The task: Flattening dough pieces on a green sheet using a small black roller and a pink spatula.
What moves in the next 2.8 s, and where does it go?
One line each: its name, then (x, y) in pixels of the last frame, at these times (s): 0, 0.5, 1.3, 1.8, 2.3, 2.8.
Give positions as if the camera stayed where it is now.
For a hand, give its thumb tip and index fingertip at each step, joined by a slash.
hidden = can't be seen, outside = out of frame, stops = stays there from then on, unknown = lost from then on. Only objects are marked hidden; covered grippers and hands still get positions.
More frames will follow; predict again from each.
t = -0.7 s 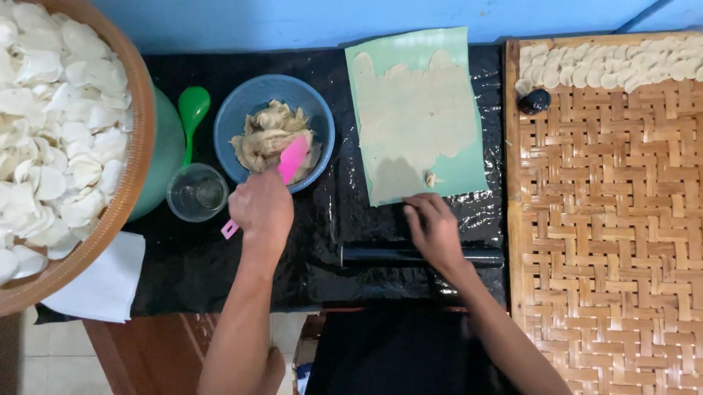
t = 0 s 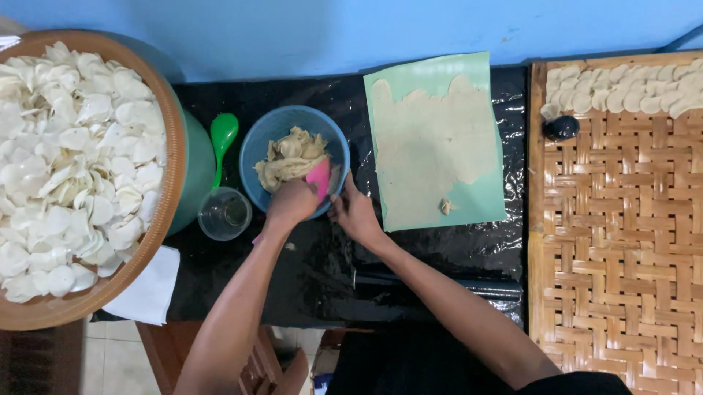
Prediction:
pink spatula: (309, 190) (303, 202) (366, 209) (321, 181) (320, 175) (309, 187)
small dough piece: hidden hidden (416, 169) (500, 179) (498, 195) (498, 195)
left hand: (318, 187)/(308, 192) (307, 193)/(295, 214) (369, 206)/(359, 223) (323, 193)/(318, 183) (327, 191)/(322, 168) (427, 296)/(431, 269)
right hand: (334, 197)/(345, 164) (330, 199)/(343, 166) (395, 192)/(407, 181) (469, 187)/(468, 171) (484, 190)/(485, 169) (482, 233)/(497, 213)

